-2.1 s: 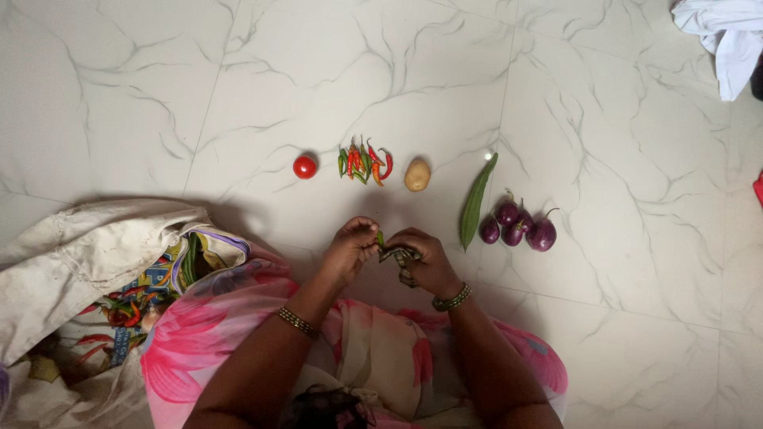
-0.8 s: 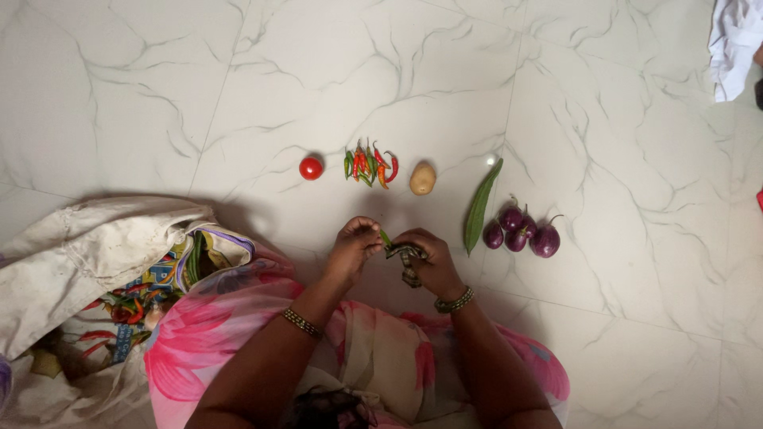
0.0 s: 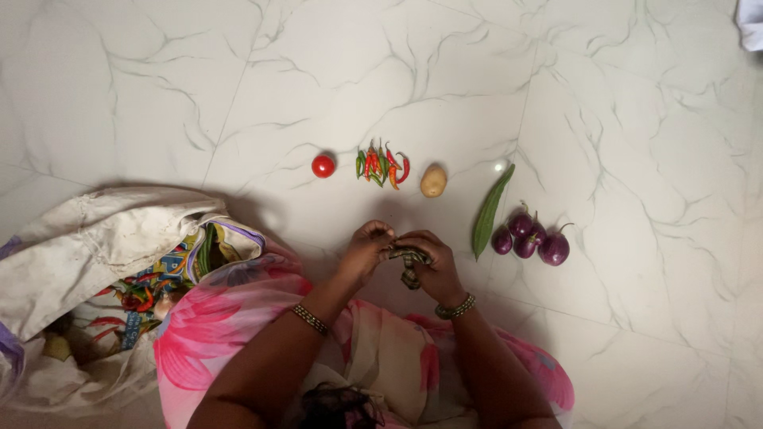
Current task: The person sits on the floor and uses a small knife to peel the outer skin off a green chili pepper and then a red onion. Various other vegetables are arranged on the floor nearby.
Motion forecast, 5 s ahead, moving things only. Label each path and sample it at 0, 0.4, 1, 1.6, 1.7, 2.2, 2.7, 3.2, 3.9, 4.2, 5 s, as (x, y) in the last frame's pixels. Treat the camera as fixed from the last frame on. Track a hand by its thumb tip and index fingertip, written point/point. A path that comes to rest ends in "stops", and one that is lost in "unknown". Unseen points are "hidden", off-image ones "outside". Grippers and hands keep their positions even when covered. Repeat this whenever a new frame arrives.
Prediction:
left hand: (392, 232)/(389, 232) (381, 224)/(380, 223) (381, 223)/(380, 225) (391, 230)/(389, 230) (388, 229)/(386, 227) (395, 235)/(393, 233) (385, 226)/(384, 226) (380, 221)/(377, 220) (380, 224)/(377, 224) (391, 229)/(388, 229) (393, 236)/(390, 230)
right hand: (417, 263)/(398, 244) (415, 271)/(395, 259) (420, 255)/(409, 239) (414, 260)/(397, 244) (411, 262)/(395, 248) (420, 257)/(405, 239) (417, 259)/(403, 245) (414, 265)/(395, 253) (413, 271)/(392, 257) (427, 256)/(409, 235) (421, 255)/(404, 239)

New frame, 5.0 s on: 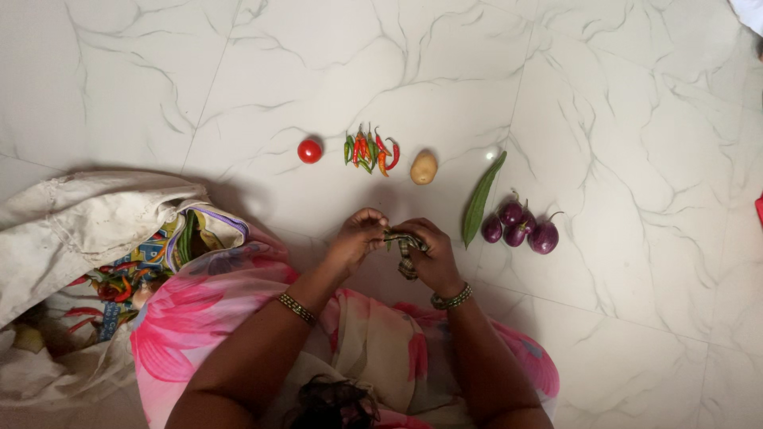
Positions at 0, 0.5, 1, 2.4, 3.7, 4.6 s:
small green chili pepper: (387, 237) (381, 227) hidden (377, 224) (387, 235) (387, 237)
left hand: (384, 227)/(381, 220) (375, 214)/(373, 214) (385, 233)/(383, 223) (371, 213)/(368, 212) (383, 222)/(379, 220) (384, 222)/(381, 222)

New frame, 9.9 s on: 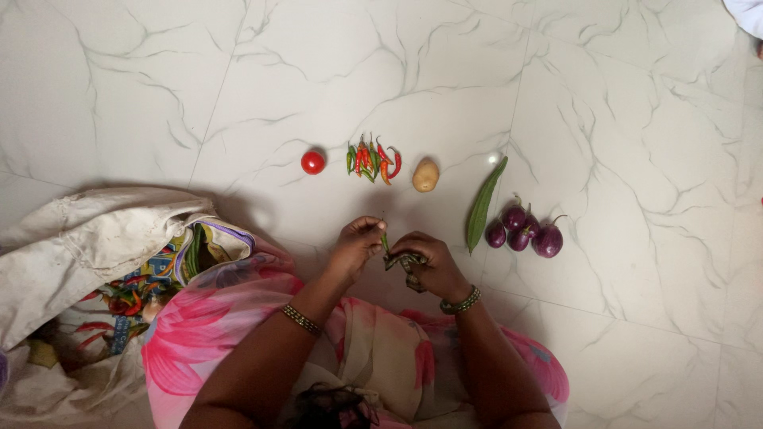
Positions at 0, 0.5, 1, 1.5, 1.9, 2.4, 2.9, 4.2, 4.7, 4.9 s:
small green chili pepper: (385, 242) (385, 238) (355, 204) hidden hidden hidden hidden hidden hidden hidden
small dark checkered cloth: (408, 265) (412, 257) (411, 250) (421, 249) (420, 248) (419, 253) (418, 251) (413, 249) (384, 253) (372, 263)
red onion: (153, 309) (153, 309) (153, 309) (153, 309) (153, 309) (153, 309) hidden (165, 233) (361, 235) (352, 227)
left hand: (383, 227)/(382, 227) (379, 221)/(376, 224) (348, 193)/(345, 192) (336, 154)/(337, 150) (147, 291)/(150, 298) (139, 310)/(93, 314) (166, 282)/(150, 267) (188, 240)/(160, 207) (368, 249)/(358, 214) (363, 241)/(353, 207)
right hand: (412, 264)/(393, 252) (418, 255)/(399, 240) (414, 252)/(397, 240) (425, 249)/(408, 234) (426, 247)/(410, 233) (424, 249)/(411, 237) (423, 247)/(409, 237) (418, 245)/(406, 233) (390, 252)/(383, 228) (384, 262)/(368, 233)

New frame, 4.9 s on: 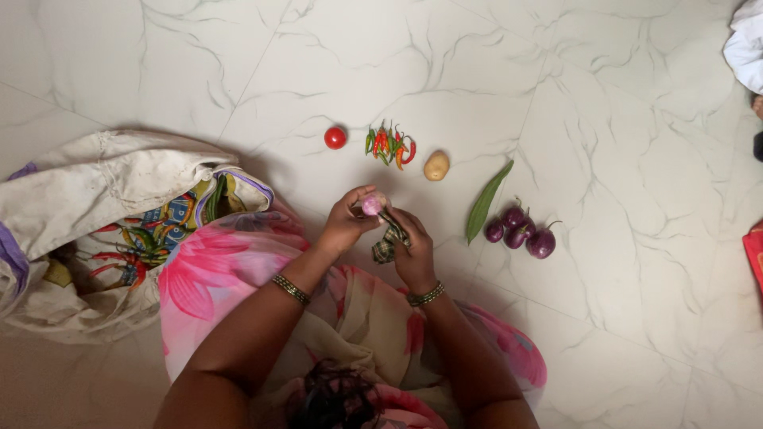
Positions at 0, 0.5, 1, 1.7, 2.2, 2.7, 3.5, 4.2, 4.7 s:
small dark checkered cloth: (390, 237) (410, 230) (408, 229) (397, 233) (417, 228) (394, 230) (384, 234) (393, 233) (404, 242)
red onion: (372, 205) (383, 203) (385, 209) (381, 202) (380, 200) (386, 208) (389, 217) (386, 217) (381, 216)
left hand: (380, 219)/(375, 187) (386, 216)/(384, 186) (390, 224)/(390, 192) (385, 220)/(378, 182) (387, 216)/(372, 178) (392, 227)/(378, 181) (395, 236)/(385, 187) (393, 238)/(381, 184) (388, 235)/(375, 183)
right hand: (400, 238)/(390, 208) (421, 234)/(412, 205) (421, 234)/(407, 202) (405, 240)/(398, 212) (427, 233)/(417, 200) (404, 234)/(396, 210) (398, 241)/(388, 218) (400, 241)/(395, 214) (407, 235)/(401, 207)

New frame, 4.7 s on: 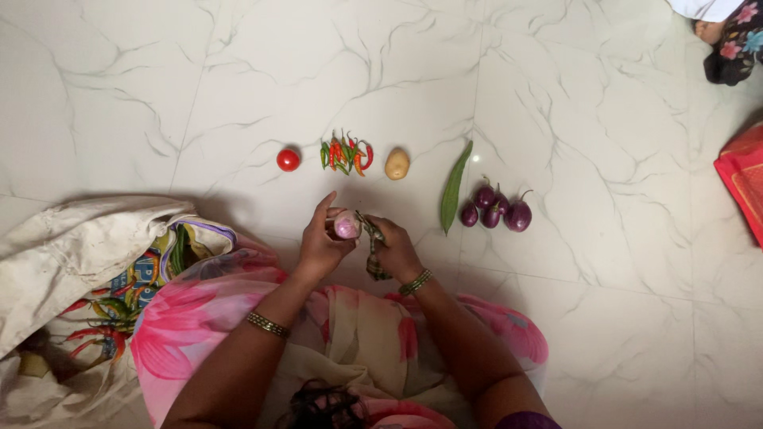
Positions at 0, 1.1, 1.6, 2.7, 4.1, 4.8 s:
small dark checkered cloth: (374, 247) (363, 242) (368, 245) (370, 247) (364, 237) (356, 237)

